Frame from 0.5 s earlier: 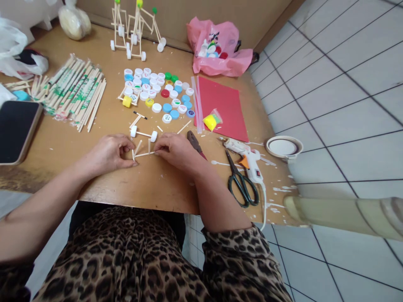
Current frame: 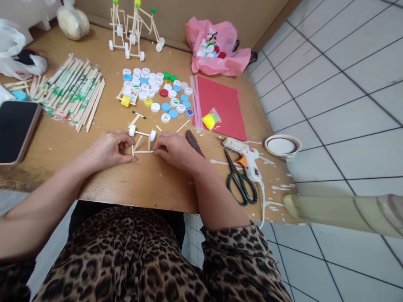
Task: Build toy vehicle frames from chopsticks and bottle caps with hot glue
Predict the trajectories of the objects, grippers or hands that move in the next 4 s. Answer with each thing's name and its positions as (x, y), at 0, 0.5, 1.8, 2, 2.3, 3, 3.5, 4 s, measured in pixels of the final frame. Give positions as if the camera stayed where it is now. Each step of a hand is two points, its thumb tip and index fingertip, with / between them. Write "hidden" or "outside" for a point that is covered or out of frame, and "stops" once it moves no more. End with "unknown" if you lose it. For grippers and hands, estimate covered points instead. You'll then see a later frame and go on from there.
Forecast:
small chopstick frame: (143, 149) (144, 144) stops
left hand: (135, 158)/(132, 149) (137, 151)/(134, 143) (139, 146)/(136, 140) (140, 146)/(137, 140) (139, 146)/(137, 140) (140, 147)/(136, 137) (140, 148)/(135, 137) (139, 149)/(132, 137)
right hand: (156, 148)/(154, 155) (155, 144)/(153, 149) (156, 143)/(152, 148) (156, 143)/(152, 149) (155, 143)/(152, 149) (154, 141)/(152, 143) (150, 137)/(150, 143) (150, 138)/(150, 143)

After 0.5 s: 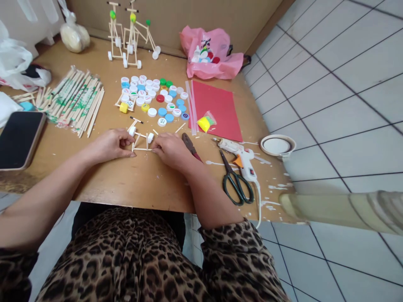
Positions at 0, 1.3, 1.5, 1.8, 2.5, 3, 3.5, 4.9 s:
right hand: (153, 147)/(151, 152) (153, 146)/(150, 152) (154, 146)/(150, 152) (153, 146)/(149, 152) (152, 145)/(149, 147) (147, 140)/(147, 146) (148, 141)/(148, 146) (156, 147)/(153, 151)

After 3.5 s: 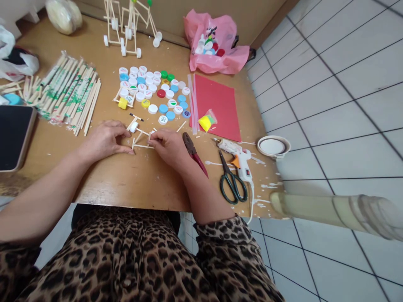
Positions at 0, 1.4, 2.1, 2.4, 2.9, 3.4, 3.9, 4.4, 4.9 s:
left hand: (136, 152)/(130, 138) (135, 152)/(133, 138) (133, 149)/(133, 137) (133, 149)/(132, 139) (131, 148)/(130, 139) (132, 148)/(131, 138) (133, 147)/(134, 136) (129, 142)/(128, 139) (129, 138)/(128, 143)
right hand: (148, 140)/(147, 145) (156, 146)/(153, 150) stops

